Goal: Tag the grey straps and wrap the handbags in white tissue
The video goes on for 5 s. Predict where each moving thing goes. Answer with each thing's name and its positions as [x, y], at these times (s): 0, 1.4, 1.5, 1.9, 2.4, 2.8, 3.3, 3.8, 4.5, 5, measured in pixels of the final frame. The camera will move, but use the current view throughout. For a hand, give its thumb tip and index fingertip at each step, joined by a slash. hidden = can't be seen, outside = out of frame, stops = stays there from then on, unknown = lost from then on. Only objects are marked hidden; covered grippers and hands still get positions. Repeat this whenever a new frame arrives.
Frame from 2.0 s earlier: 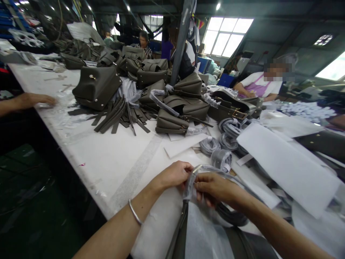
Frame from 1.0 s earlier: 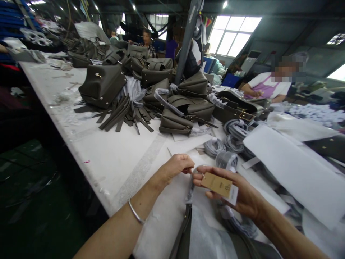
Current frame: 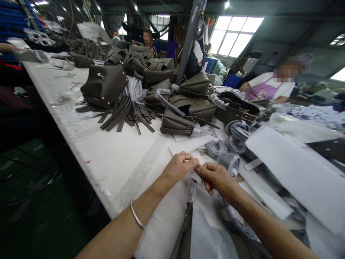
coiled grey strap with white band: [238, 222] [238, 222] [240, 217] [208, 200] [201, 192] stops
olive handbag partly wrapped in white tissue: [222, 245] [229, 254] [230, 253] outside stops
left hand: [198, 160]/[200, 166] [202, 174]/[204, 162] [200, 176]/[204, 167] [196, 175]/[196, 177] [201, 179]/[203, 170] [200, 181]/[201, 178] [199, 180]/[200, 176] [199, 180]/[200, 175] [199, 180]/[203, 173] [199, 181]/[203, 174]
right hand: [194, 167]/[202, 176] [236, 200]/[219, 189] [233, 200]/[215, 196] [217, 188]/[217, 187] [211, 177]/[216, 181] [224, 192]/[220, 194] [224, 188]/[221, 191] [227, 194]/[228, 200] [225, 209]/[228, 216] [225, 207]/[225, 208]

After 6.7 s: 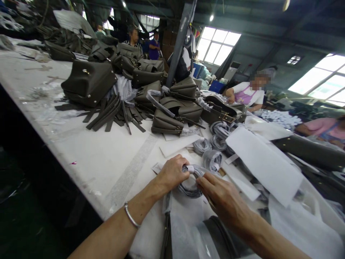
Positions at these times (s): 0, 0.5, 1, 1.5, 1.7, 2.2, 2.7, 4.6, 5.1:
coiled grey strap with white band: [191, 181] [189, 184] [192, 183] [187, 189] [189, 189] [188, 192] [187, 198] [187, 187] [188, 187]
brown and white hang tag: hidden [195, 186] [200, 187] [206, 191] stops
olive handbag partly wrapped in white tissue: [212, 239] [212, 238] [213, 236] [210, 238] [211, 238] [212, 238] [215, 222] [221, 233] [221, 233]
left hand: [186, 172]/[189, 168] [189, 171]/[191, 167] [191, 159]/[189, 176] [190, 166]/[184, 172] [189, 165]/[185, 173] [195, 165]/[189, 169] [199, 173]/[192, 172] [194, 170]/[188, 169] [194, 169]/[187, 170]
right hand: [202, 187]/[197, 192] [193, 172]/[190, 174] [201, 173]/[195, 171] [195, 178]/[187, 177] [191, 173]/[191, 177] [193, 179]/[199, 179] [192, 181]/[192, 185] unknown

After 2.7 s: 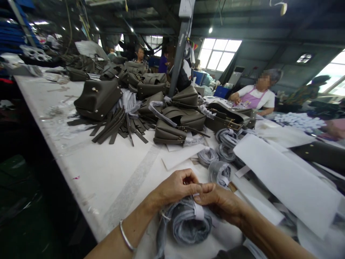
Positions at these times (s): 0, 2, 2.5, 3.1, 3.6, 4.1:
coiled grey strap with white band: [191, 222] [192, 207] [192, 206] [193, 203] [195, 203] [193, 201]
olive handbag partly wrapped in white tissue: [226, 254] outside stops
left hand: [203, 190]/[196, 188] [198, 186]/[193, 185] [197, 185]/[191, 185] [202, 184]/[193, 185] [202, 187]/[196, 189] [199, 185]/[192, 181]

